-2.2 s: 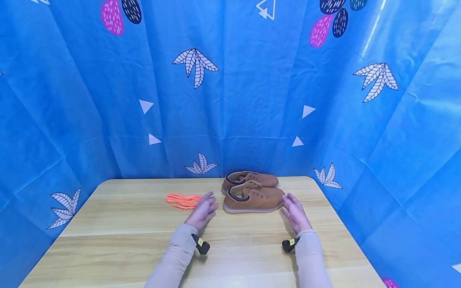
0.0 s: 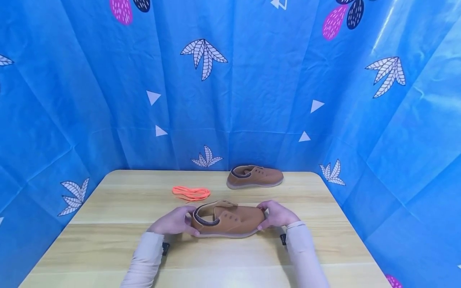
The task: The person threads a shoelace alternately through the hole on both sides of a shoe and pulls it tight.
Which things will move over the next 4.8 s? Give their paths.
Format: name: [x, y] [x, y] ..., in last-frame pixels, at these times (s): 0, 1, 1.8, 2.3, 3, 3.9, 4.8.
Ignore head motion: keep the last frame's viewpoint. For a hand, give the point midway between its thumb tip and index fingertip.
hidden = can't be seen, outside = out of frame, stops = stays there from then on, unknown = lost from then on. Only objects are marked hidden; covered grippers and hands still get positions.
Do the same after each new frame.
brown shoe: [228, 222] [217, 229] [217, 228] [217, 227] stops
orange shoelace: [191, 193] [191, 193] [191, 193] [191, 191] [173, 173] [158, 171] [206, 202]
left hand: [198, 226] [173, 213] [172, 192] [172, 185] [157, 162] [140, 170] [200, 188]
right hand: [255, 221] [246, 230] [245, 229] [245, 229] [245, 228] [241, 212] [214, 215]

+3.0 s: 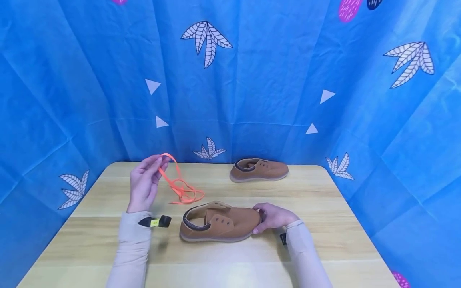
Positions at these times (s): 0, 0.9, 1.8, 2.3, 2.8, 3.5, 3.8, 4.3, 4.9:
orange shoelace: [173, 172] [156, 182] [209, 211] [224, 198] [226, 213] [227, 217] [220, 227] [221, 238] [218, 247]
left hand: [157, 158] [138, 169] [202, 188] [207, 186] [227, 213] [203, 223] [182, 232] [155, 242] [144, 241]
right hand: [249, 224] [246, 209] [217, 215] [223, 212] [229, 214] [247, 219] [256, 229] [276, 240] [281, 247]

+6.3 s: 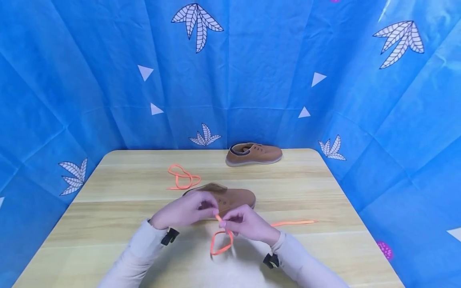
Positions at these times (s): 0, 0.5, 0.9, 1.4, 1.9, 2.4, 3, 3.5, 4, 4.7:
brown shoe: [223, 202] [223, 203] [223, 203] [221, 202] [220, 202] [218, 206] [214, 207] stops
orange shoelace: [225, 236] [231, 232] [231, 232] [228, 232] [228, 232] [229, 230] [226, 228] [220, 225] [215, 219] [215, 219]
left hand: [215, 213] [218, 198] [218, 204] [219, 203] [218, 202] [220, 202] [219, 196] [214, 190] stops
right hand: [218, 227] [225, 218] [223, 217] [220, 214] [219, 215] [226, 200] [219, 199] [221, 193] [223, 191] [222, 197]

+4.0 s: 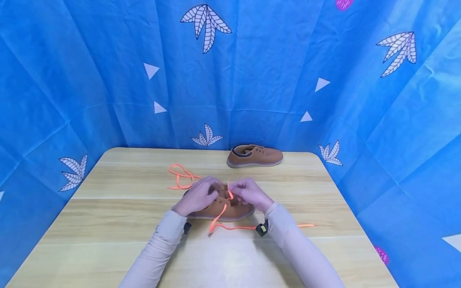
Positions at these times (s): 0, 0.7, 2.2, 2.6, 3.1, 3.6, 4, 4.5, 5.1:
orange shoelace: [218, 219] [218, 219] [222, 213] [223, 210] [225, 205] [226, 197] [226, 194] stops
right hand: [226, 191] [225, 197] [224, 175] [223, 170] [225, 158] [228, 140] [229, 130] [231, 122] [241, 133]

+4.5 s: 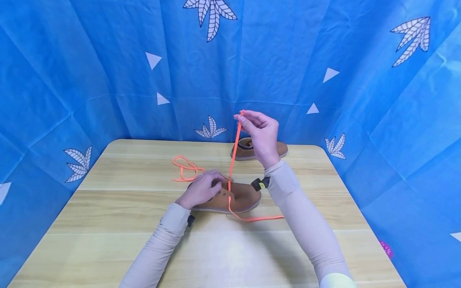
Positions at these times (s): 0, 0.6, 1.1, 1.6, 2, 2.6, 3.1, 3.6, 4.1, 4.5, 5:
orange shoelace: [230, 186] [229, 185] [231, 185] [229, 194] [229, 199] [229, 202] [228, 205] [229, 207] [229, 208] [232, 201] [232, 201]
left hand: [221, 184] [221, 183] [218, 178] [221, 185] [221, 192] [219, 193] [219, 193] [220, 193] [219, 196] [222, 193] [222, 191]
right hand: [236, 114] [247, 125] [254, 141] [240, 178] [226, 195] [226, 195] [228, 196] [225, 195] [221, 196] [245, 187] [242, 186]

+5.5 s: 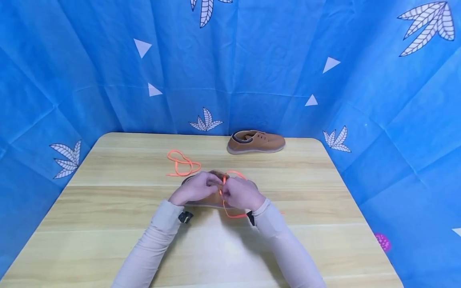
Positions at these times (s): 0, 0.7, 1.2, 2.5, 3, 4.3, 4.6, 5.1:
orange shoelace: [224, 198] [227, 197] [226, 192] [225, 188] stops
left hand: [217, 188] [217, 186] [216, 181] [199, 178] [198, 187] [204, 160] [198, 151] [187, 164]
right hand: [223, 200] [244, 181] [237, 190] [239, 188] [239, 189] [239, 189] [239, 189] [235, 181]

